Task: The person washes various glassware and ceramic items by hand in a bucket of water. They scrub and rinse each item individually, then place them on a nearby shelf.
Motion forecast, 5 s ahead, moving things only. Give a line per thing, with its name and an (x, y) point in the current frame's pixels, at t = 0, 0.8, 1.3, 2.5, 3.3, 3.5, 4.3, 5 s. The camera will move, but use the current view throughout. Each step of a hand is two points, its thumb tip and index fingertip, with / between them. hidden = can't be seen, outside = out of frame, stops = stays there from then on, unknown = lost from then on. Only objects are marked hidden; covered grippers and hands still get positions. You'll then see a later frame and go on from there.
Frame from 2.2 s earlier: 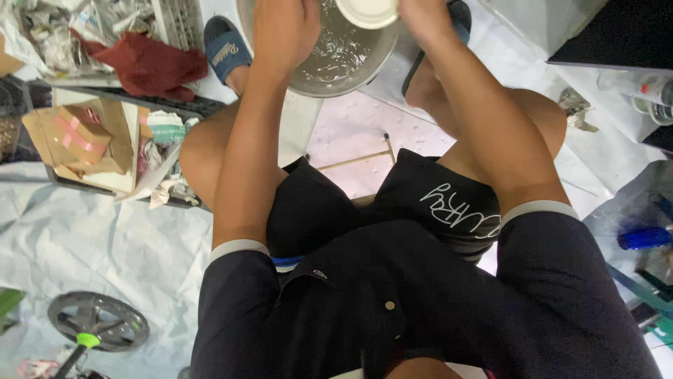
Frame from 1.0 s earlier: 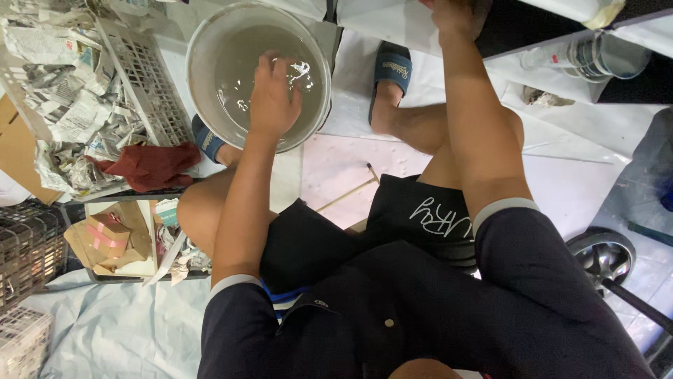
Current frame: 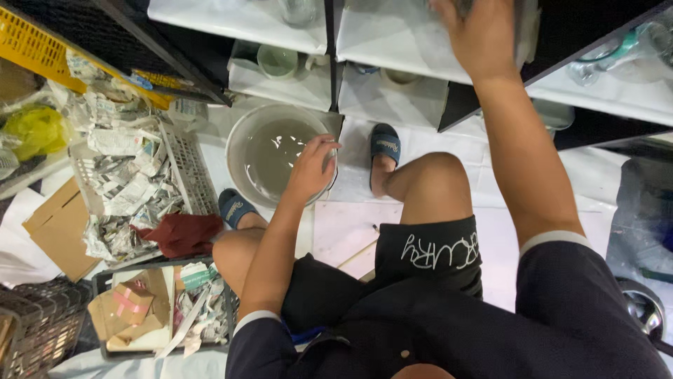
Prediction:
multicolored striped ceramic cup: hidden (284, 159) (253, 173) (268, 166) (265, 169) (271, 168) (282, 168) (282, 176)
left hand: (332, 160)/(338, 146) (263, 162)/(277, 143) (232, 174)/(228, 171) (280, 190)/(244, 156) (287, 181)/(248, 157) (282, 183)/(251, 158) (295, 185)/(267, 161) (299, 187)/(266, 167)

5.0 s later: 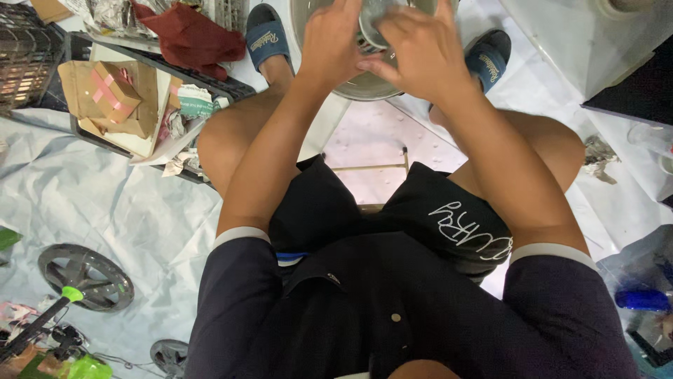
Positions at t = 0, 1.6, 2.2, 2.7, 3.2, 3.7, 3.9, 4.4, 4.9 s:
multicolored striped ceramic cup: (379, 25) (354, 25) (361, 37) (378, 40) (397, 13) outside outside outside (380, 2)
left hand: (383, 53)/outside (351, 51)/(341, 12) (365, 68)/(344, 22) (386, 65)/(359, 25) (402, 39)/outside (412, 24)/outside (403, 28)/outside (380, 25)/outside (377, 26)/outside

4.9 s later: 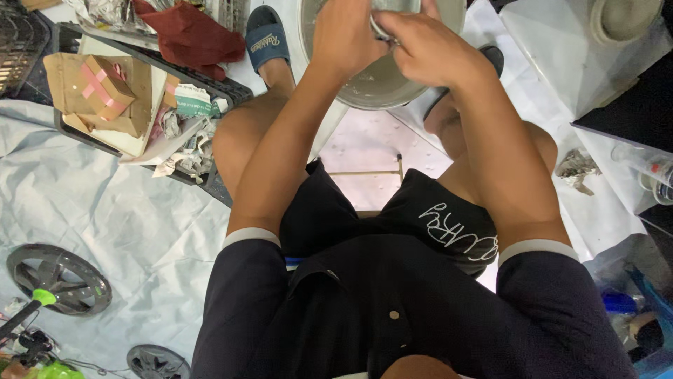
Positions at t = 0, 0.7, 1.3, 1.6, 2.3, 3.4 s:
multicolored striped ceramic cup: (393, 16) (387, 19) (391, 19) (387, 23) (379, 41) (385, 38)
left hand: (387, 38)/(371, 7) (388, 37)/(371, 10) (384, 41)/(370, 15) (376, 42)/(371, 14) (367, 69)/(366, 18) (384, 63)/(375, 5)
right hand: (408, 50)/(379, 30) (406, 40)/(385, 18) (397, 48)/(386, 37) (408, 40)/(392, 16) (405, 43)/(405, 21) (430, 37)/outside

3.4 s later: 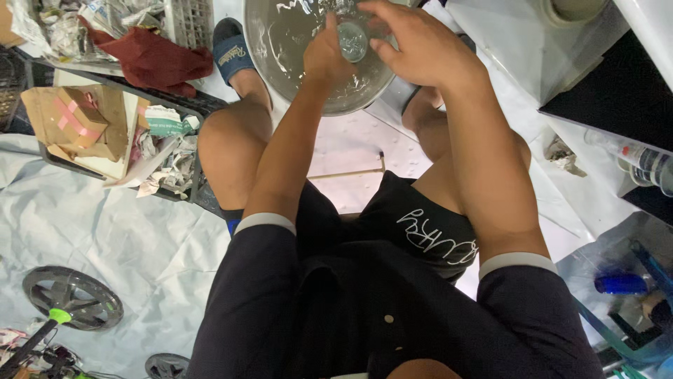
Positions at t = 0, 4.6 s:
multicolored striped ceramic cup: (350, 42) (532, 37)
left hand: (353, 67)/(334, 10) (413, 81)/(431, 39)
right hand: (378, 46)/(366, 4) (522, 50)/(544, 45)

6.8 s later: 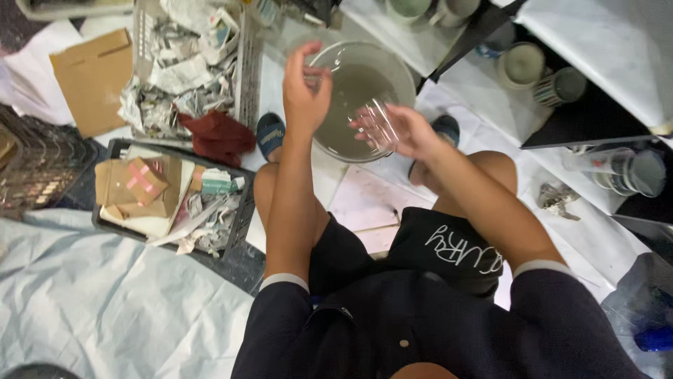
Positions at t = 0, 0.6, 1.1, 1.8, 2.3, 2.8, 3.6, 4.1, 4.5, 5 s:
clear drinking glass: (379, 124) (355, 108) (338, 109) (347, 86) (342, 76) (335, 80) (336, 85) (336, 85) (335, 84) (331, 92)
left hand: (329, 70)/(319, 43) (304, 61)/(290, 37) (311, 86)/(305, 54) (344, 115)/(337, 63) (346, 105)/(330, 44) (339, 104)/(328, 60) (334, 107)/(329, 64) (337, 106)/(328, 67) (337, 107)/(327, 69) (330, 112)/(314, 69)
right hand: (388, 102)/(358, 108) (357, 126)/(366, 94) (344, 131)/(343, 98) (344, 108)/(343, 58) (340, 101)/(340, 46) (351, 102)/(327, 79) (348, 112)/(341, 105) (348, 110)/(336, 106) (346, 110)/(328, 104) (367, 90)/(347, 85)

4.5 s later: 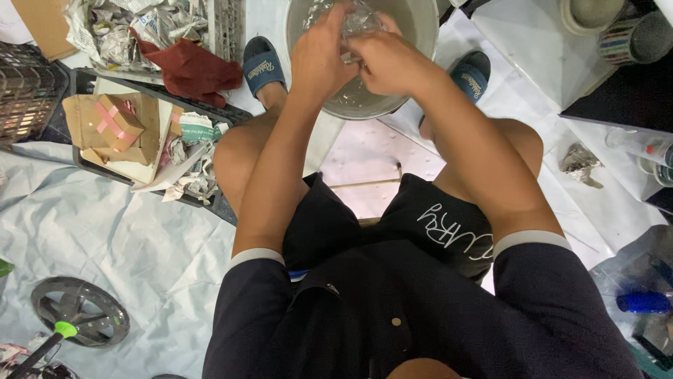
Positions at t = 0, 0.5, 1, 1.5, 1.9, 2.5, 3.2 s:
clear drinking glass: (360, 29) (353, 38) (354, 58) (358, 68) (364, 72) (369, 35) (358, 44)
left hand: (359, 62)/(353, 8) (349, 65)/(334, 4) (355, 83)/(338, 35) (367, 84)/(336, 60) (366, 92)/(349, 60) (370, 63)/(359, 9) (354, 65)/(350, 12)
right hand: (369, 68)/(347, 56) (402, 49)/(376, 37) (391, 54)/(380, 42) (394, 48)/(387, 33) (405, 50)/(398, 29) (401, 30)/(376, 21) (368, 93)/(353, 60)

